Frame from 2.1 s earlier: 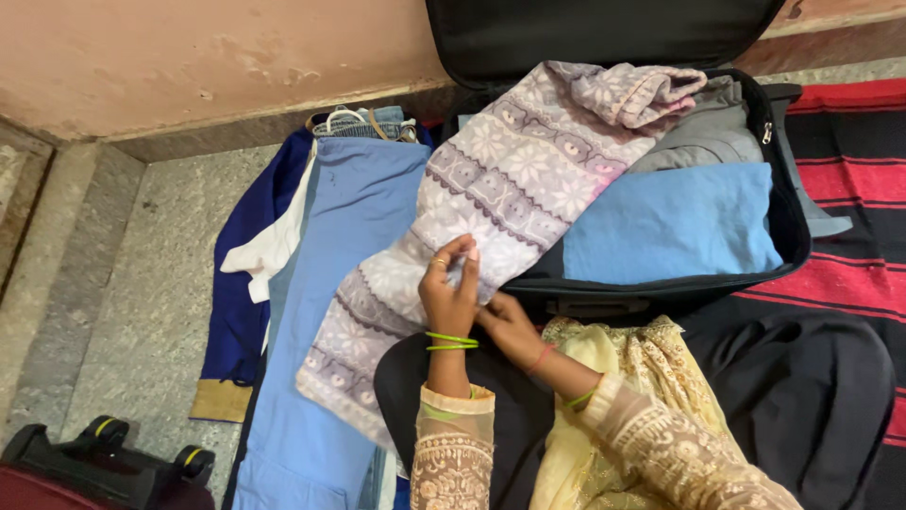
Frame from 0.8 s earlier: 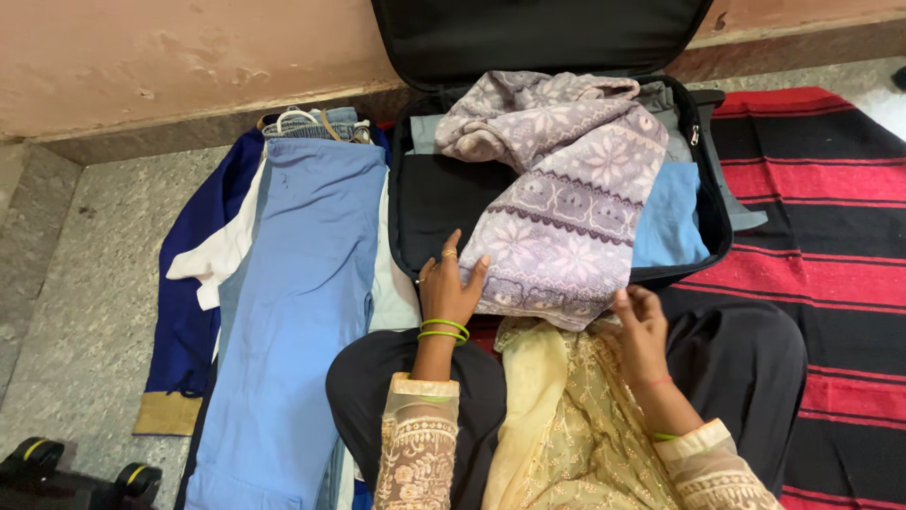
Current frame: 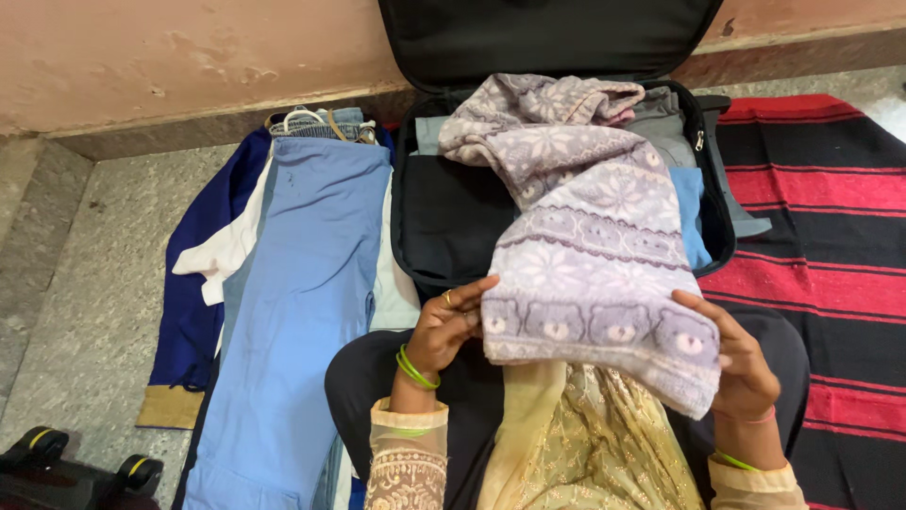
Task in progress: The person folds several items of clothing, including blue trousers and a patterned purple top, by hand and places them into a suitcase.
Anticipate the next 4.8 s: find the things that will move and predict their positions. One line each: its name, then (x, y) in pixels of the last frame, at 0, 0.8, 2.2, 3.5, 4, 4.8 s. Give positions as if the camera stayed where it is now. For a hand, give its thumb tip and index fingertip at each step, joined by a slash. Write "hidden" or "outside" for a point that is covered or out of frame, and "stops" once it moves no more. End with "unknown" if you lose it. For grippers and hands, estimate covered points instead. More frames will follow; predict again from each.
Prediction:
purple patterned fleece pajama pants: (587, 238) (569, 273) (551, 210) (549, 213) (545, 189) (542, 183)
left hand: (479, 318)/(493, 279) (481, 390)/(517, 375) (490, 334)/(527, 316) (477, 292)/(487, 273) (490, 248)/(474, 217) (474, 247)/(458, 213)
right hand: (700, 355)/(679, 305) (716, 409)/(679, 383) (630, 338)/(617, 307) (651, 295)/(641, 271) (625, 249)/(637, 190) (631, 251)/(668, 182)

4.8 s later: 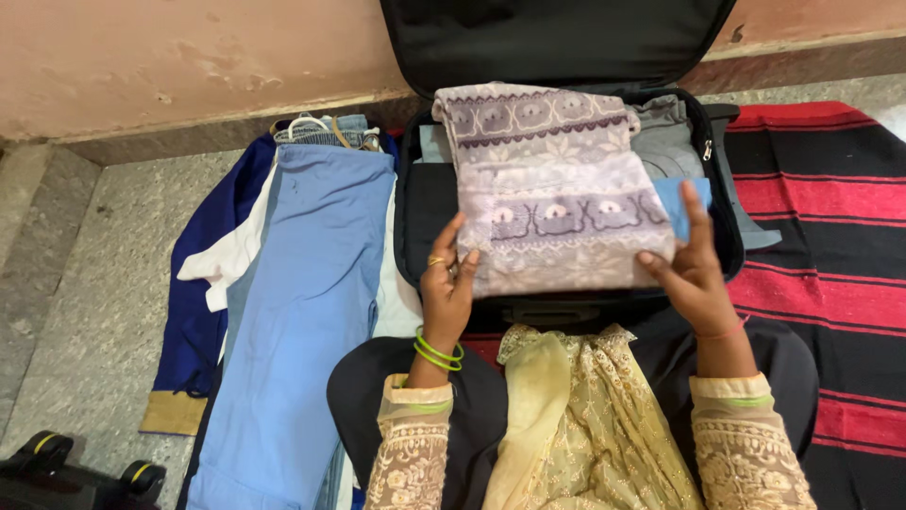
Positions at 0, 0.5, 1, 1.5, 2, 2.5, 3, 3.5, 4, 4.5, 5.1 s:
purple patterned fleece pajama pants: (549, 191) (550, 206) (550, 206) (547, 207) (550, 211) (552, 211) (539, 224) (539, 248) (518, 284) (507, 282) (529, 285)
left hand: (479, 256)/(463, 222) (482, 265)/(481, 238) (472, 276)/(457, 248) (532, 270)/(516, 237) (454, 280)/(461, 248) (460, 305)/(478, 240) (491, 301)/(506, 277) (471, 315)/(474, 298) (447, 344)/(438, 336) (425, 348)/(426, 335) (428, 355)/(429, 335)
right hand: (640, 262)/(679, 192) (635, 288)/(639, 246) (669, 269)/(669, 253) (544, 273)/(558, 235) (648, 287)/(637, 249) (643, 323)/(625, 268) (648, 312)/(647, 262) (635, 317)/(611, 291) (594, 415)/(584, 387) (565, 434)/(547, 394) (616, 330)/(606, 314)

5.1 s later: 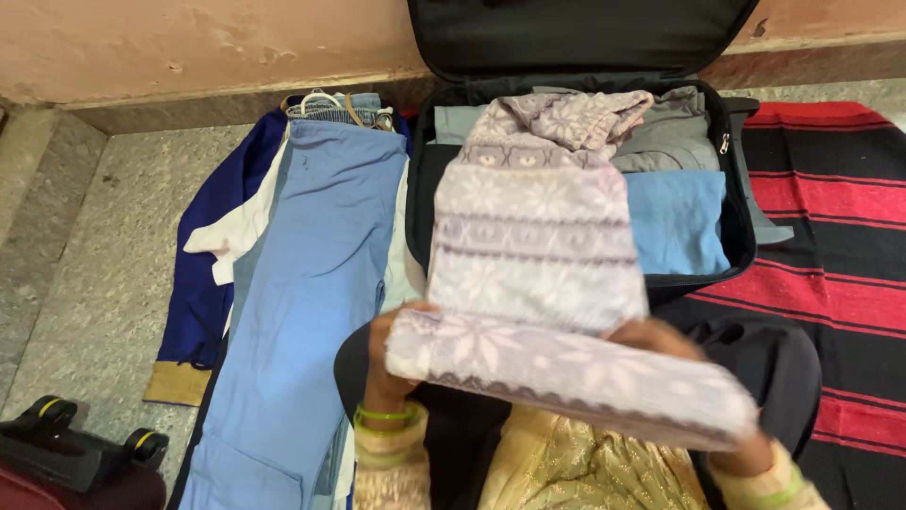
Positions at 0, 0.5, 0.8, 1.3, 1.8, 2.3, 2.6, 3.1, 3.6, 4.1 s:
purple patterned fleece pajama pants: (538, 276) (520, 263) (528, 236) (527, 232) (528, 233) (579, 257) (584, 268) (567, 235) (563, 247) (570, 249)
left hand: (435, 342)/(436, 322) (418, 299)/(418, 316) (452, 299)/(433, 257) (460, 295)/(412, 253) (455, 296)/(420, 271) (492, 310)/(486, 292) (510, 327)/(523, 315) (513, 328)/(523, 309) (498, 333)/(511, 308) (487, 333)/(492, 310)
right hand: (623, 325)/(613, 308) (601, 330)/(584, 322) (598, 314)/(582, 306) (596, 325)/(596, 309) (595, 317)/(593, 298) (680, 320)/(687, 303) (696, 292)/(705, 279) (575, 96)/(592, 43) (711, 231)/(708, 239) (664, 346)/(671, 304)

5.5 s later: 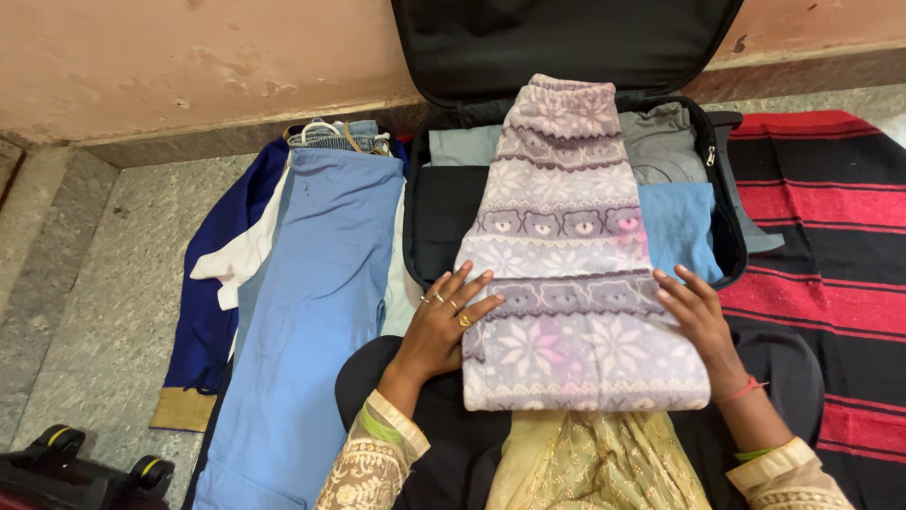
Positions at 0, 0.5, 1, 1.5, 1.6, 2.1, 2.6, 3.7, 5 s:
purple patterned fleece pajama pants: (569, 258) (569, 265) (574, 212) (560, 201) (561, 202) (559, 207) (556, 211) (563, 208) (553, 234)
left hand: (486, 337)/(501, 296) (489, 317)/(489, 276) (487, 258)/(472, 232) (482, 252)/(454, 213) (481, 252)/(453, 216) (472, 267)/(457, 255) (457, 243)/(456, 223) (567, 196)/(553, 153) (581, 226)/(564, 195)
right hand: (651, 324)/(651, 293) (673, 303)/(658, 279) (666, 265)/(682, 232) (639, 271)/(689, 221) (640, 274)/(684, 226) (644, 284)/(664, 265) (650, 250)/(650, 226) (599, 142)/(630, 111) (614, 232)/(597, 200)

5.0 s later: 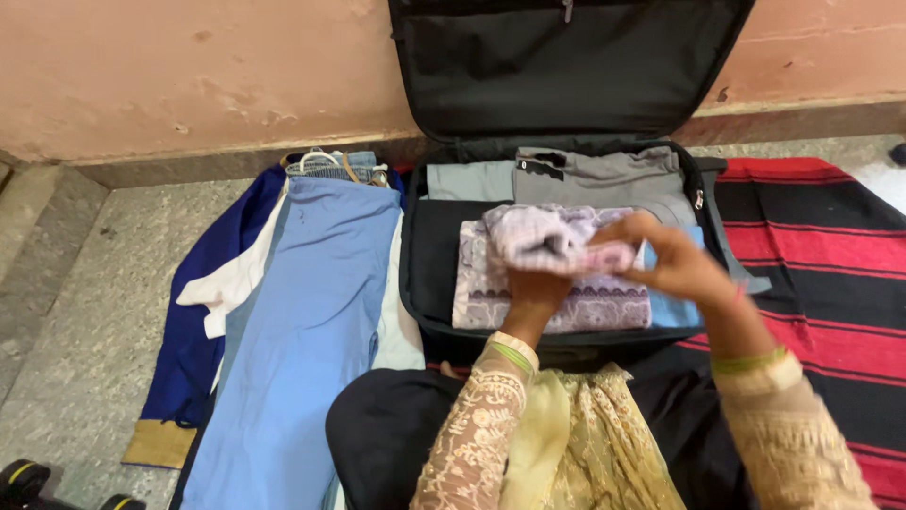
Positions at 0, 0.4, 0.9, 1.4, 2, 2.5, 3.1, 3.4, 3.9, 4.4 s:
purple patterned fleece pajama pants: (552, 269) (551, 271) (560, 267) (559, 269) (555, 273) (549, 276) (559, 270) (555, 271) (556, 269) (596, 180)
left hand: (578, 262)/(562, 231) (525, 302)/(518, 267) (508, 228)/(486, 220) (495, 228)/(492, 224) (499, 210)/(491, 216) (544, 229)/(533, 201) (526, 261)/(482, 218) (503, 271)/(466, 261) (496, 271)/(493, 260) (515, 202)/(493, 149)
right hand: (613, 271)/(597, 240) (593, 336)/(586, 316) (615, 281)/(614, 266) (621, 246)/(625, 240) (568, 218)/(598, 233) (562, 234)/(569, 204) (613, 264)/(647, 227) (625, 260)/(637, 258) (627, 254)/(620, 246) (685, 198)/(677, 152)

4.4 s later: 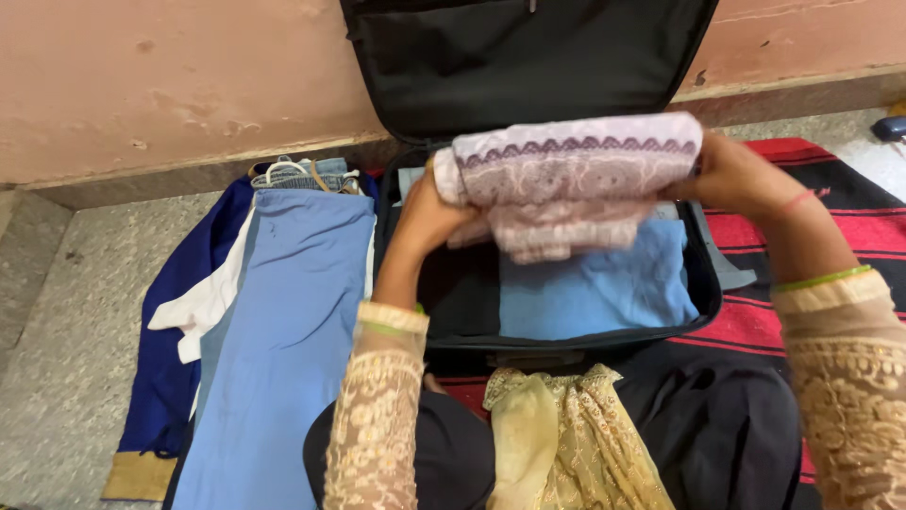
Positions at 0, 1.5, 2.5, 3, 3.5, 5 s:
purple patterned fleece pajama pants: (566, 181) (575, 178) (579, 192) (579, 184) stops
left hand: (487, 207)/(461, 156) (525, 198)/(520, 181) (573, 173)/(542, 143) (577, 192)/(544, 155) (568, 215)/(565, 182) (327, 245)/(329, 248)
right hand: (655, 195)/(644, 149) (601, 171)/(619, 136) (594, 161)/(622, 138) (587, 182)/(600, 151) (574, 206)/(584, 170) (544, 234)/(563, 192)

